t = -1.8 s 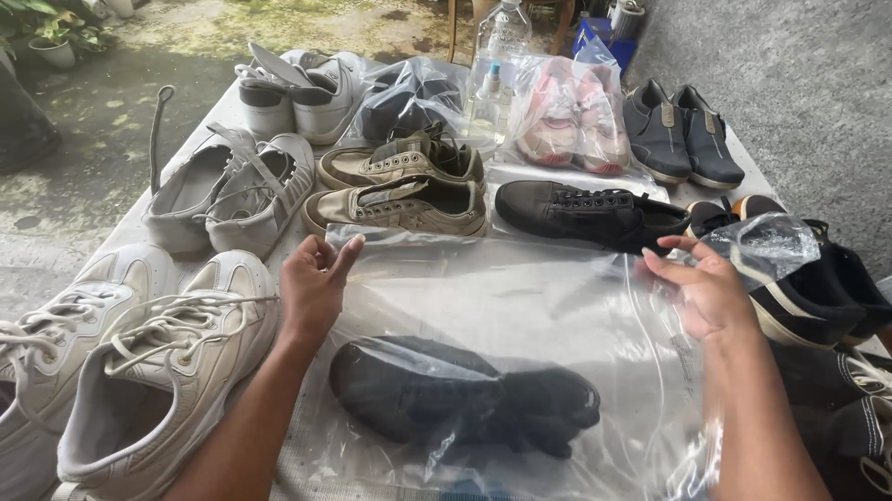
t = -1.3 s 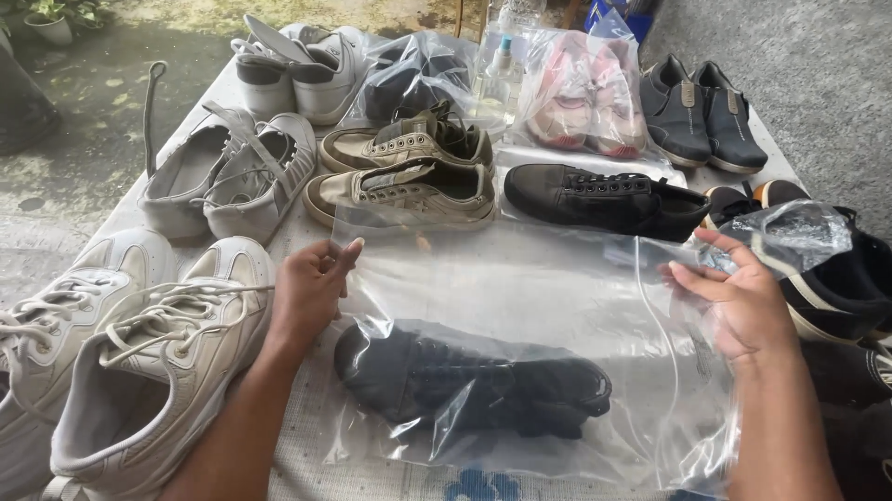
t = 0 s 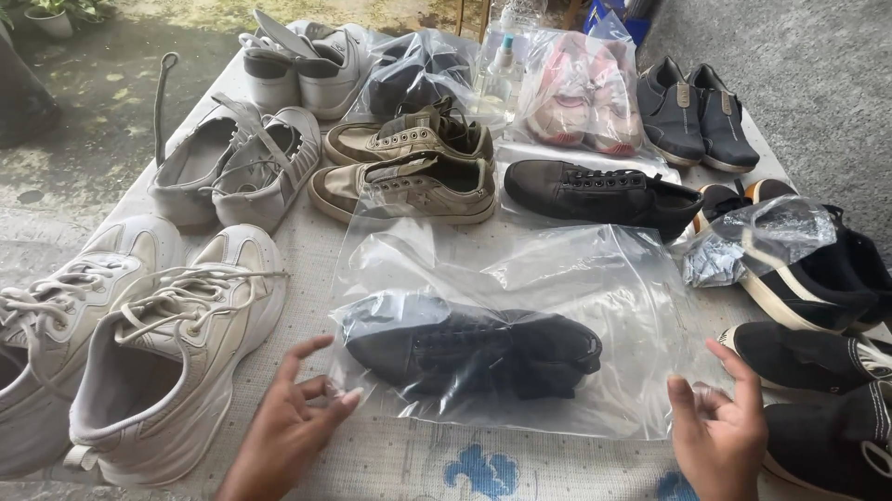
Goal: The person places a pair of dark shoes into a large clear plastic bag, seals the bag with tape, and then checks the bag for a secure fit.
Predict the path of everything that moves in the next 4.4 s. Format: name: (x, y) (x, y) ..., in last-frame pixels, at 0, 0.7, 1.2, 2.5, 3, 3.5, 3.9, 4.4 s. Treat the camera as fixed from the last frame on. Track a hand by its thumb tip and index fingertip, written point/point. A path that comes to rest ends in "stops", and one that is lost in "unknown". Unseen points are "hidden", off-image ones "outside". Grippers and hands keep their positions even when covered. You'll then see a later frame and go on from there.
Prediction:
black lace-up shoe: (601, 196) (601, 196) (601, 196) (601, 196) (601, 190) (605, 163) (550, 197) (528, 253)
left hand: (353, 399)/(334, 339) (347, 401)/(289, 335) (336, 306)/(311, 249) (366, 207)/(349, 209) (412, 242)/(363, 173) (467, 253)/(459, 196) (521, 250)/(498, 165) (497, 296)/(467, 229)
right hand: (672, 379)/(712, 346) (712, 381)/(775, 335) (552, 357)/(564, 284) (678, 200)/(697, 189) (590, 205)/(641, 133) (602, 181)/(640, 118) (554, 229)/(617, 148) (563, 279)/(598, 197)

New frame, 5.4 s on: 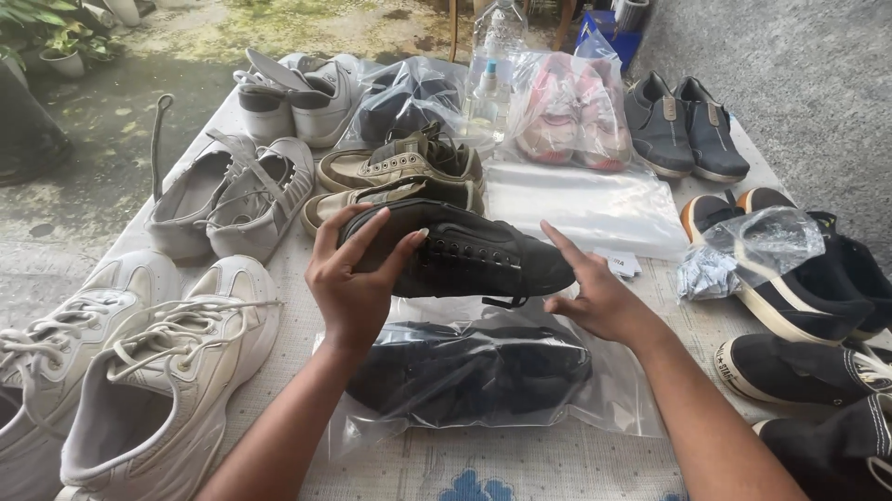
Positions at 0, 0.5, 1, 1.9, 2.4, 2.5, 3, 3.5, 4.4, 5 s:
large clear plastic bag: (491, 355) (491, 355) (496, 333) (498, 340) (479, 328) (481, 323) (482, 324) (493, 335) (480, 343) (488, 344)
black lace-up shoe: (457, 252) (567, 259) (715, 233) (749, 279) (598, 286) (551, 280) (502, 277) (487, 295) (457, 294) (457, 294)
left hand: (416, 231)/(384, 208) (509, 283)/(462, 213) (591, 261)/(611, 285) (574, 311)/(597, 288) (638, 317)/(636, 280) (641, 316)/(641, 280) (627, 322)/(649, 264) (441, 394)/(424, 275) (352, 261)/(300, 245) (345, 246)/(313, 236)
right hand: (544, 312)/(548, 221) (729, 255)/(701, 223) outside outside/(880, 270) (736, 238)/(770, 227) (705, 235)/(715, 226) (621, 272)/(657, 251) (640, 293)/(643, 235) (619, 262)/(667, 231) (609, 213)/(648, 201)

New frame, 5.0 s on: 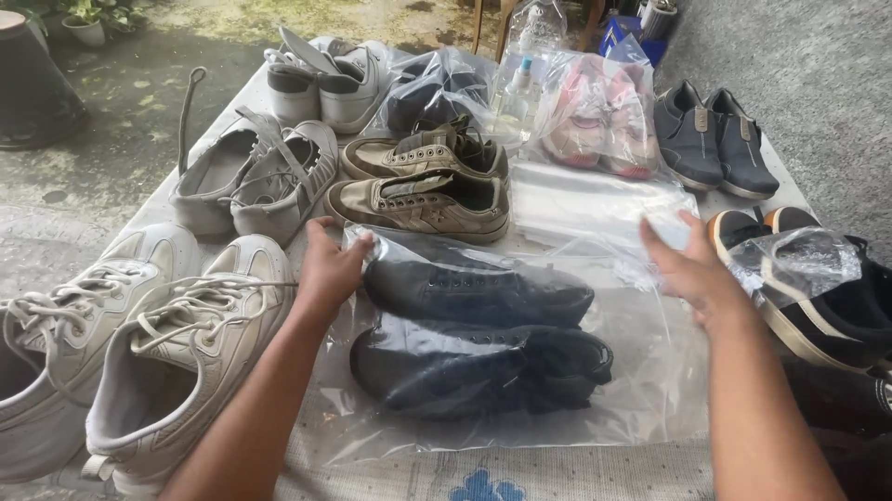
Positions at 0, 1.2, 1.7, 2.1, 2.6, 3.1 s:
left hand: (369, 234)/(337, 221) (372, 332)/(340, 308) (445, 318)/(421, 266) (588, 357)/(572, 286) (584, 401)/(583, 288) (566, 405)/(576, 293)
right hand: (643, 221)/(681, 212) (674, 360)/(740, 322) (651, 353)/(711, 304) (577, 330)/(617, 260) (601, 326)/(632, 261) (631, 293)/(696, 267)

